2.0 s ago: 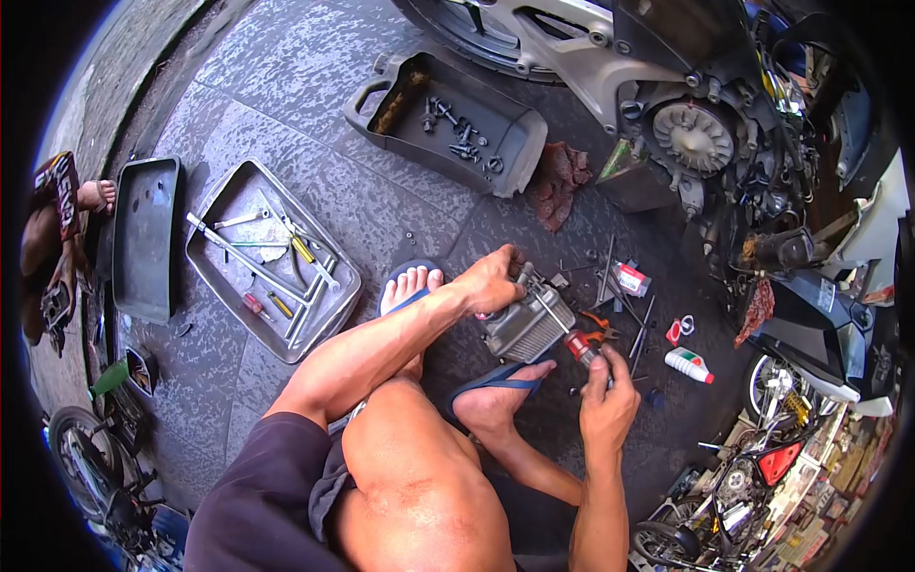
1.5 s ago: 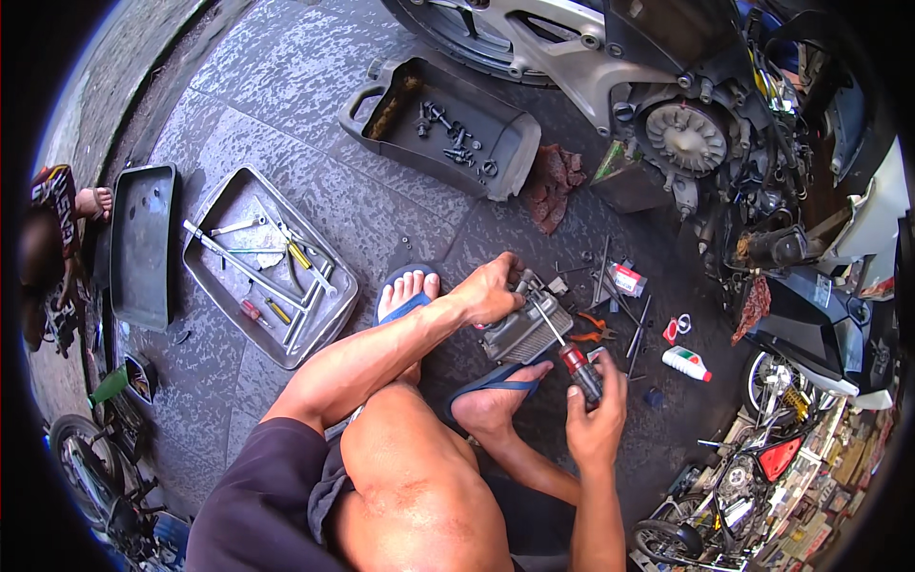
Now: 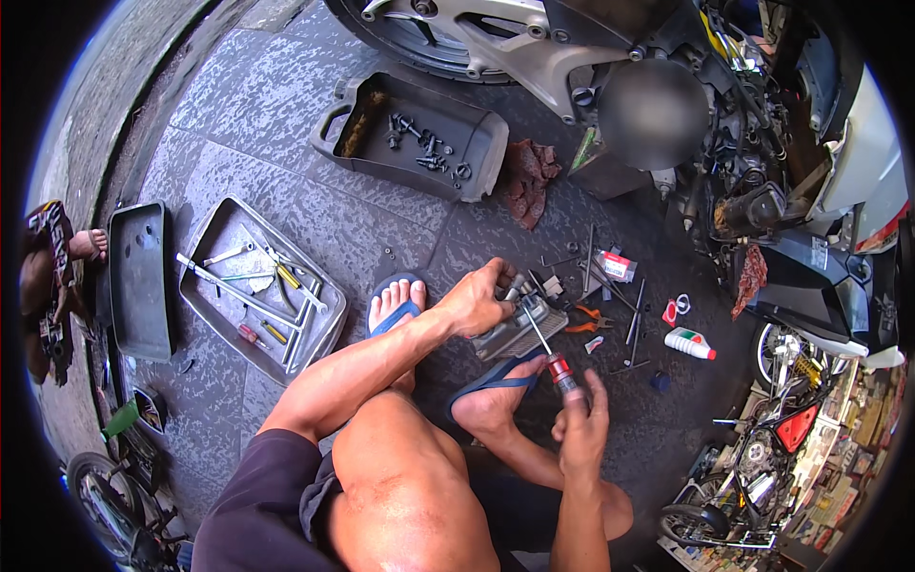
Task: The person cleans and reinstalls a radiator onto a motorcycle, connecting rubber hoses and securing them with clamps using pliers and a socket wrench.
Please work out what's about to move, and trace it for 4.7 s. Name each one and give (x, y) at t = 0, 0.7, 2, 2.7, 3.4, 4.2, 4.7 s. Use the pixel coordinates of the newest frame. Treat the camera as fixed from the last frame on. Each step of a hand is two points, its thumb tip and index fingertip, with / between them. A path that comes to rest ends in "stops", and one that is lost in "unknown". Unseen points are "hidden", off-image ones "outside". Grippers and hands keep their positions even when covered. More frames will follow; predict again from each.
small metal radiator: (519, 327) (519, 329) (529, 329) (512, 321) (509, 281) (498, 255) (485, 255)
left hand: (508, 307)/(509, 273) (510, 308)/(518, 276) (513, 329)/(519, 294) (510, 315)/(500, 294) (567, 330)/(569, 299) (582, 239)/(587, 220) (554, 204)/(534, 189)
right hand: (588, 384)/(605, 360) (554, 389)/(557, 377) (536, 387)/(555, 381) (544, 386)/(553, 390) (569, 339)/(556, 305) (550, 303)/(521, 278) (552, 304)/(520, 293)

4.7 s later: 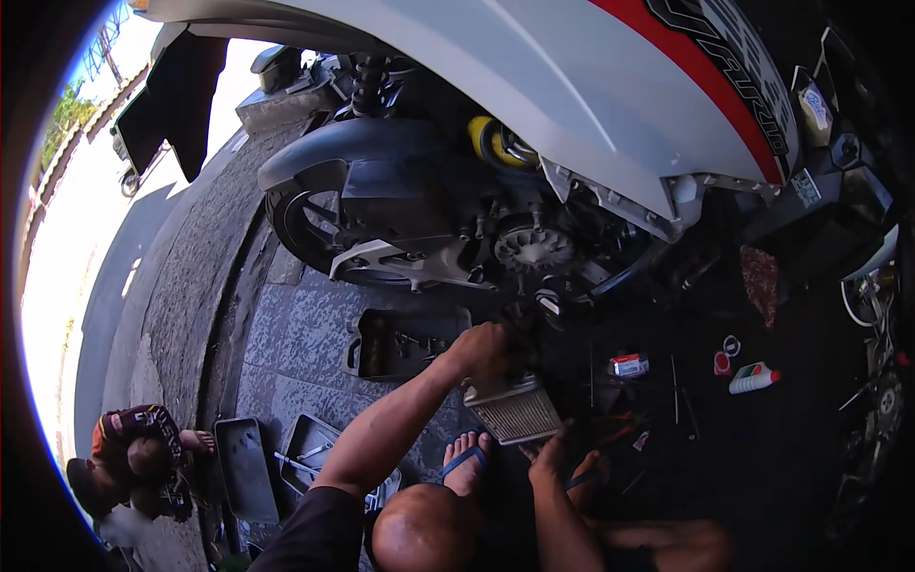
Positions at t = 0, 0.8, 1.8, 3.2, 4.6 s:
small metal radiator: (512, 408) (526, 439) (525, 437) stops
curved black rubber hose: hidden hidden hidden (603, 372) (568, 441)
plastic parts bag with red label: (628, 366) (628, 366) (628, 366) (591, 388) (606, 398)
left hand: (518, 357)/(504, 350) (531, 382)/(524, 379) (512, 374)/(514, 367) (438, 449)/(438, 447) (535, 437)/(533, 430)
right hand: (579, 426)/(558, 425) (575, 467)/(576, 468) (580, 469)/(579, 467) (595, 399)/(599, 387) (597, 429)/(599, 423)

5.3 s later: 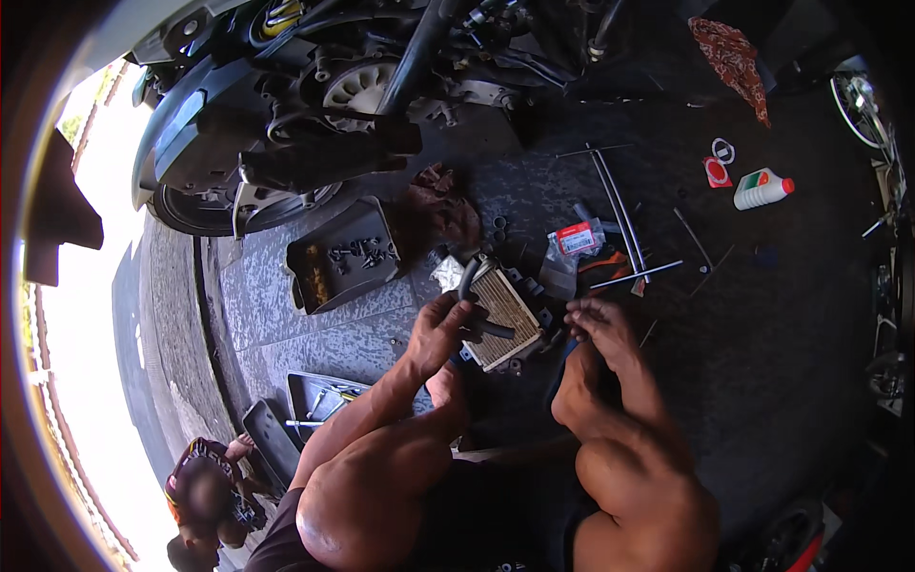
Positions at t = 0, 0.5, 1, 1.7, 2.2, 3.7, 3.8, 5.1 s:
curved black rubber hose: (469, 307) (503, 321) (573, 320) hidden hidden (622, 244) (623, 251) (524, 283)
left hand: (465, 301)/(475, 303) (502, 318)/(510, 320) (513, 329)/(518, 337) (479, 282)/(487, 282) (476, 335)/(465, 313) (453, 349)/(442, 334) (452, 347)/(442, 334) (472, 261)/(492, 264)
right hand: (574, 311)/(568, 306) (545, 309)/(534, 299) (572, 290)/(560, 285) (622, 254)/(628, 240) (624, 273)/(634, 253) (671, 215)/(662, 214) (671, 222)/(661, 222) (636, 210)/(647, 208)

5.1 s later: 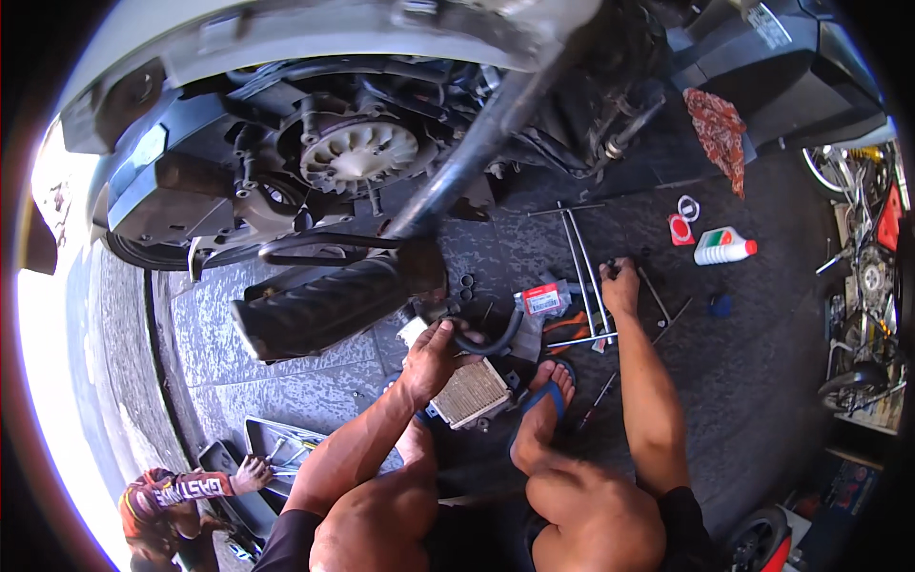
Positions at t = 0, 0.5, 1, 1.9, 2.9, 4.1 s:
curved black rubber hose: (496, 345) (530, 337) (541, 339) (535, 319) (485, 374) (572, 370)
left hand: (445, 322)/(465, 324) (487, 307)/(504, 313) (491, 322)/(510, 319) (521, 308)/(516, 304) (451, 333)/(481, 375) (413, 319)/(409, 331)
right hand: (603, 265)/(613, 263) (608, 306)/(612, 304) (569, 323)/(574, 319) (566, 307)/(560, 301) (476, 387)/(481, 374) (584, 349)/(578, 352)

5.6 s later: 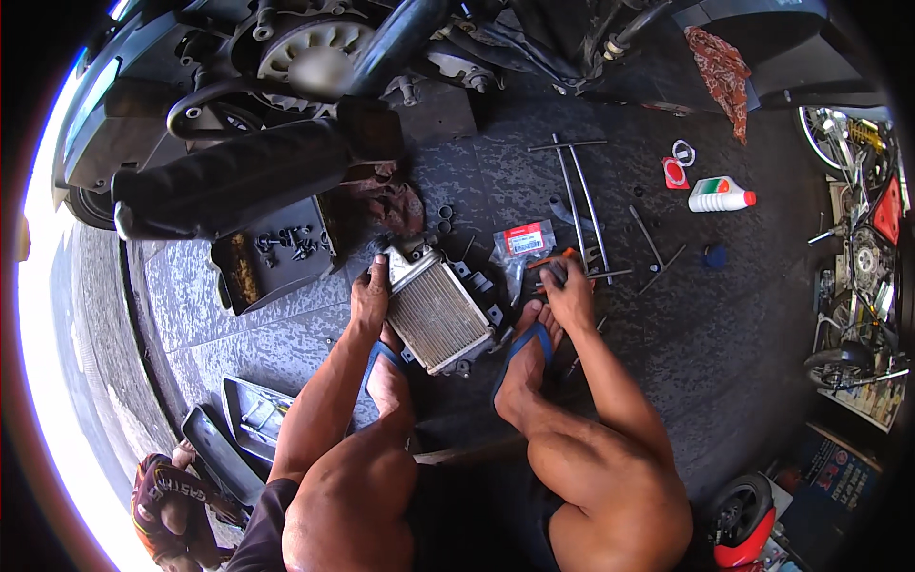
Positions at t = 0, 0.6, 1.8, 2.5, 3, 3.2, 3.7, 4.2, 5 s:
small metal radiator: (437, 313) (440, 317) (434, 319) (434, 321) (447, 315) (453, 317) (432, 324) (277, 170) (263, 124)
curved black rubber hose: (558, 272) hidden hidden hidden hidden hidden hidden (464, 279) (464, 279)
blue-gray rubber hose: (569, 217) (579, 217) (575, 225) (550, 237) (527, 229) (535, 236) (500, 238) (529, 202) (531, 214)
left hand: (380, 255)/(382, 272) (384, 258)/(387, 271) (388, 251)/(391, 261) (387, 246)/(384, 255) (398, 243)/(397, 255) (408, 247)/(404, 249) (393, 258)/(383, 247) (225, 116)/(219, 103) (235, 78)/(222, 74)
right hand: (542, 268)/(554, 262) (561, 215)/(570, 206) (566, 228)/(574, 212) (558, 205)/(538, 207) (526, 234)/(525, 225) (525, 242)/(530, 224) (503, 249)/(507, 222) (527, 213)/(535, 184) (526, 227)/(536, 205)

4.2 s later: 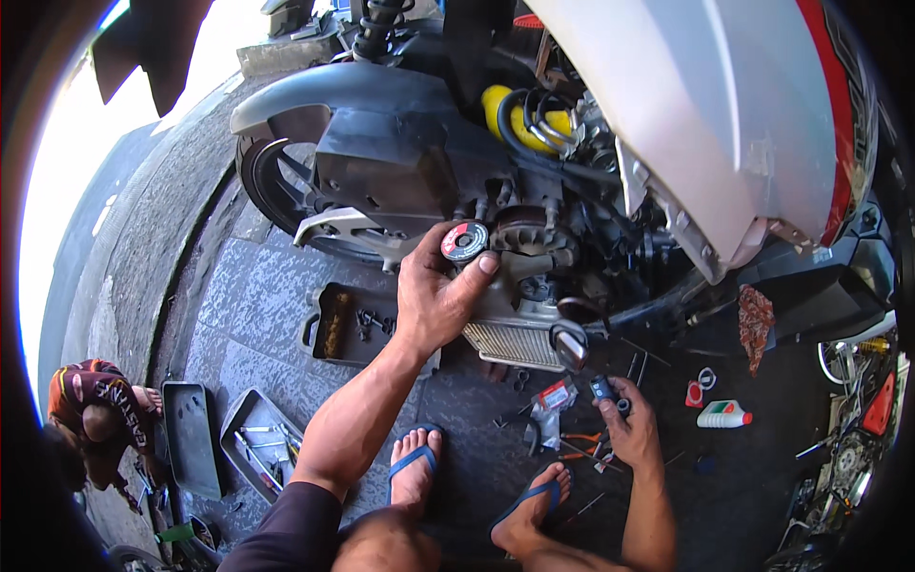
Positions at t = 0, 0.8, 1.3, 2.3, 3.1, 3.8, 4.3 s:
small metal radiator: (515, 317) (526, 288) stops
blue-gray rubber hose: (608, 393) (583, 399) (632, 309) (619, 263) (590, 261) (628, 265) (632, 282)
left hand: (496, 257)/(474, 230) (514, 237)/(485, 210) (505, 238)/(476, 209) (503, 245)/(474, 216) (505, 246)/(475, 216) stops
right hand: (602, 400)/(611, 382) (574, 407)/(587, 393) (644, 322)/(636, 302) (652, 273)/(662, 242) (628, 268)/(625, 241) (638, 272)/(640, 242) (657, 279)/(642, 244)

